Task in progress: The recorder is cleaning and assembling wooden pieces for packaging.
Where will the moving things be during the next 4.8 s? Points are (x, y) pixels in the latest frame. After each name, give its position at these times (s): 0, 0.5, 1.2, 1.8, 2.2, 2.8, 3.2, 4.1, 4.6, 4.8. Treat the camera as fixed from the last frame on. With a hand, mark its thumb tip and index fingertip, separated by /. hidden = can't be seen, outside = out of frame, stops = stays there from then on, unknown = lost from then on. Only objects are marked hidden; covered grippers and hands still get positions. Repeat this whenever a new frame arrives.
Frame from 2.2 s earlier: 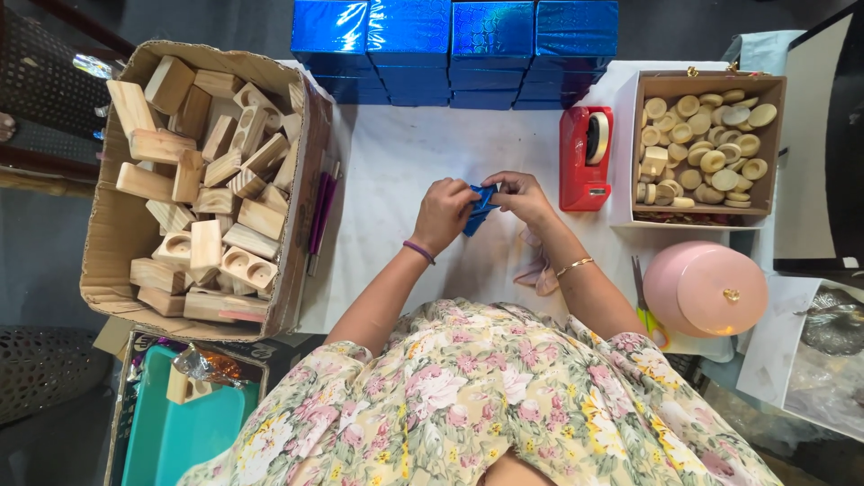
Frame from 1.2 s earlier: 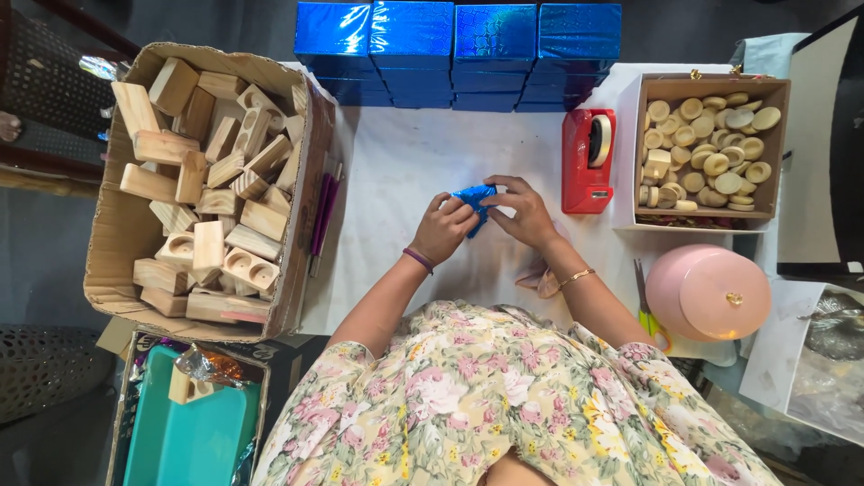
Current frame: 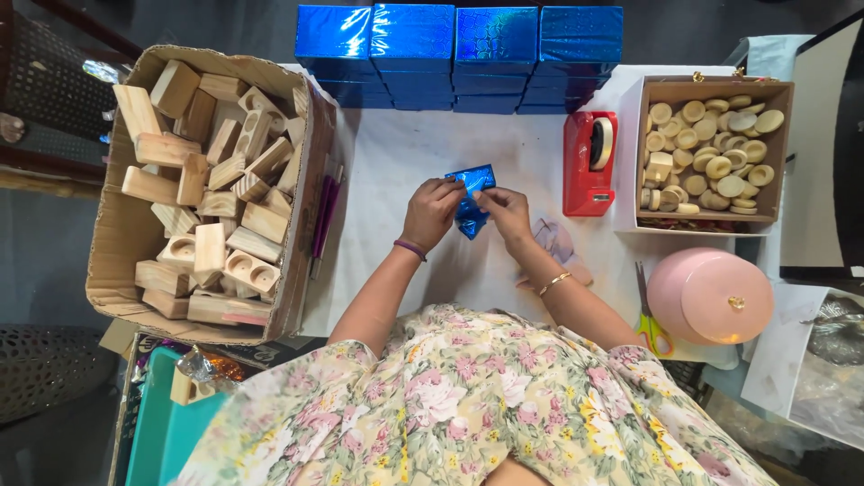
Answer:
left hand: (457, 199)/(464, 190) (476, 197)/(463, 172) (475, 203)/(467, 181) (467, 188)/(454, 168) (451, 176)/(438, 167) (461, 182)/(448, 167) (466, 184)/(452, 167) stops
right hand: (475, 194)/(476, 201) (479, 195)/(479, 198) (492, 195)/(500, 210) (518, 194)/(523, 199) (606, 188)/(611, 185) (598, 185)/(604, 184) (606, 189)/(608, 183) (528, 213)/(532, 208) (473, 190)/(493, 170) (472, 188)/(493, 169)

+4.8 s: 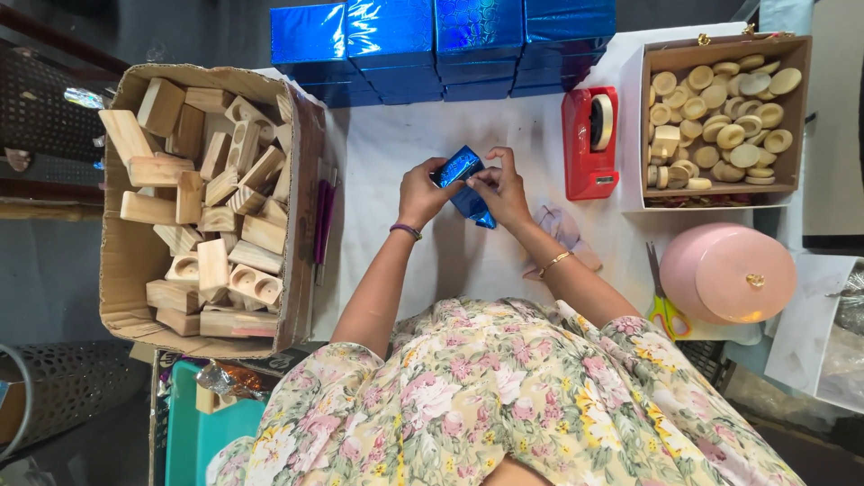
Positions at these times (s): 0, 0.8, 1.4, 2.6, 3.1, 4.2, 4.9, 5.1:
blue foil-wrapped box: (464, 184) (466, 185) (475, 173) (476, 204) (470, 200) stops
left hand: (461, 182)/(448, 165) (462, 183)/(447, 164) (444, 189)/(437, 169) (471, 198)/(447, 202) (470, 219)/(451, 187) (459, 196)/(460, 187) (468, 215)/(421, 171) (465, 210)/(460, 194)
right hand: (470, 180)/(490, 158) (474, 177)/(488, 180) (484, 229)/(483, 231) (484, 222)/(493, 191) (483, 219)/(495, 186) (477, 211)/(484, 193) stops

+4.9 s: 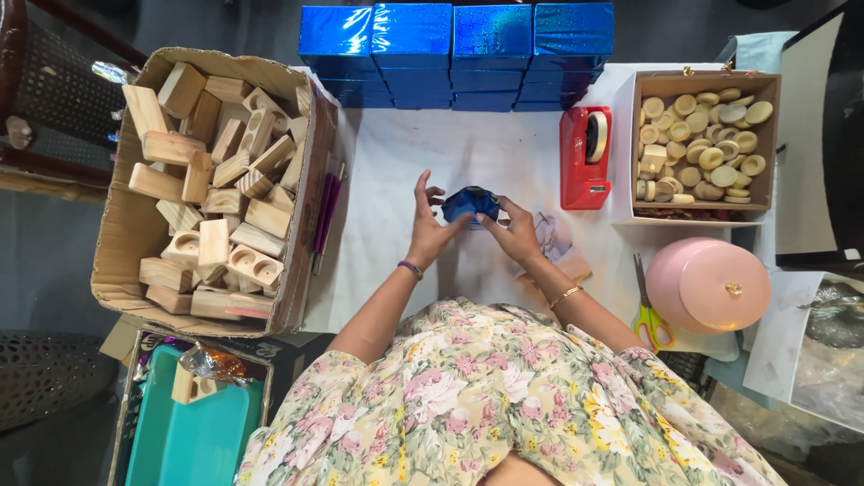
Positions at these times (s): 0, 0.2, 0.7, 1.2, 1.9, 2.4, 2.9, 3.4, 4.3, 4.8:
left hand: (471, 217)/(428, 172) (467, 213)/(462, 198) (464, 206)/(463, 198) (463, 204)/(460, 198) (447, 204)/(438, 179) (465, 216)/(466, 201) (472, 225)/(472, 209) (472, 227)/(473, 212) (458, 212)/(457, 200) (463, 205)/(463, 200)
right hand: (479, 216)/(485, 200) (479, 215)/(485, 200) (480, 206)/(492, 194) (474, 215)/(498, 175) (478, 205)/(490, 192) (482, 209)/(489, 198) (471, 209)/(491, 181) (480, 201)/(473, 195) (482, 203)/(501, 167) (478, 200)/(500, 167)

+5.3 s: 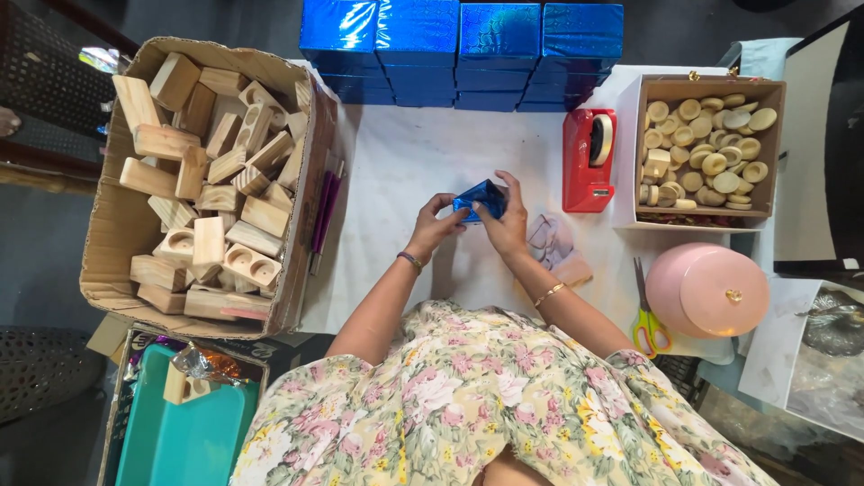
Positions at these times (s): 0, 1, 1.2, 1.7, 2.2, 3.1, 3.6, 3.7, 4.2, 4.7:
left hand: (464, 211)/(460, 201) (492, 201)/(477, 181) (486, 194)/(474, 196) (472, 207)/(470, 196) (465, 213)/(471, 208) (463, 216)/(468, 215) (466, 198)/(455, 174) (471, 211)/(465, 189) (471, 219)/(467, 196) (469, 202)/(460, 183)
right hand: (475, 204)/(495, 172) (493, 224)/(486, 211) (489, 221)/(484, 209) (490, 220)/(484, 211) (488, 221)/(488, 200) (489, 208)/(482, 201) (487, 212)/(479, 206) (487, 211)/(481, 205) (484, 205)/(496, 178) (580, 180)/(585, 179)

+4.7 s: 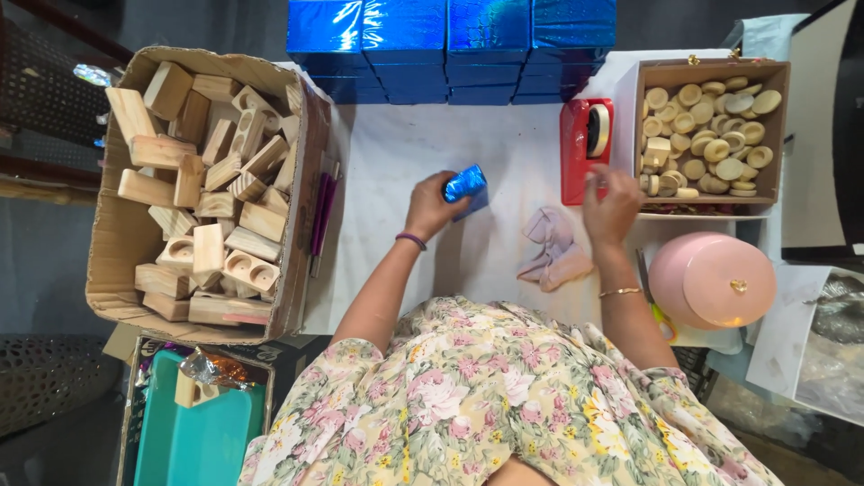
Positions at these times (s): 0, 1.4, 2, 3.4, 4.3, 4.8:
blue foil-wrapped box: (466, 189) (470, 186) (468, 186) (469, 187) (472, 188) (490, 201)
left hand: (468, 198)/(459, 178) (468, 192)/(456, 175) (466, 189)/(453, 174) (465, 194)/(465, 162) (466, 197)/(467, 163) (494, 215)/(484, 175)
right hand: (580, 172)/(585, 171) (602, 188)/(620, 172) (585, 204)/(597, 201) (472, 190)/(491, 180) (481, 195)/(497, 196) (526, 210)/(530, 213)

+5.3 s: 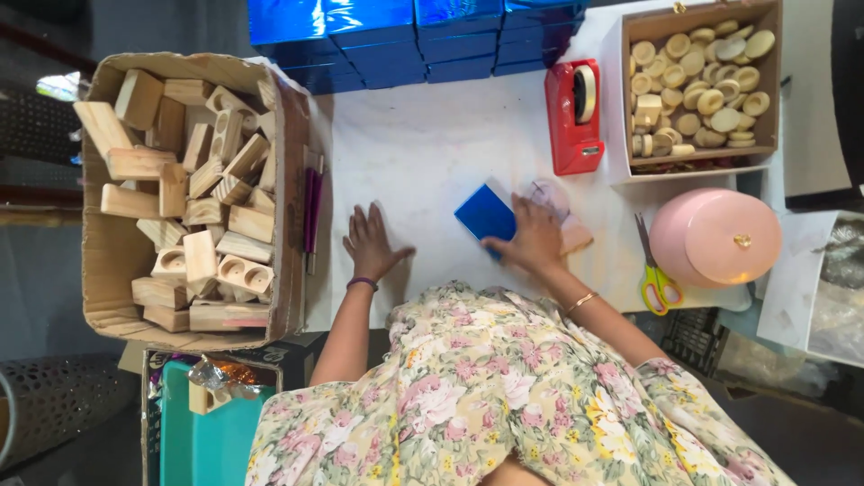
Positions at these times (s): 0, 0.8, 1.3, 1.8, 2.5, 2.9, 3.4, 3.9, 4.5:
blue foil-wrapped box: (486, 217) (346, 62) outside (275, 12) (275, 12) (275, 12) hidden hidden hidden
pale pink cloth: (560, 216) (560, 216) hidden hidden (580, 233) (573, 234) (582, 236) (591, 236) (595, 251)
pair of wooden blocks: (239, 171) (239, 171) (239, 171) (239, 171) (221, 178) (218, 166) (372, 194) (419, 206) (419, 206)
light wooden blocks: (248, 223) (248, 223) (248, 223) (248, 223) (248, 223) (248, 223) (248, 223) (247, 233) (345, 191)
left hand: (415, 251)/(371, 205) (430, 269)/(389, 203) (432, 266)/(389, 199) (429, 265)/(386, 198) (270, 186)/(233, 174) (278, 177)/(257, 173) (406, 179)/(411, 139) (289, 253)/(259, 207) (313, 198)/(348, 174)
right hand: (482, 238)/(516, 194) (386, 104)/(367, 20) (333, 31)/outside (326, 63)/outside (561, 241)/(597, 208) (554, 243)/(588, 212) (564, 238)/(593, 215) (560, 248)/(589, 224) (570, 255)/(587, 237)

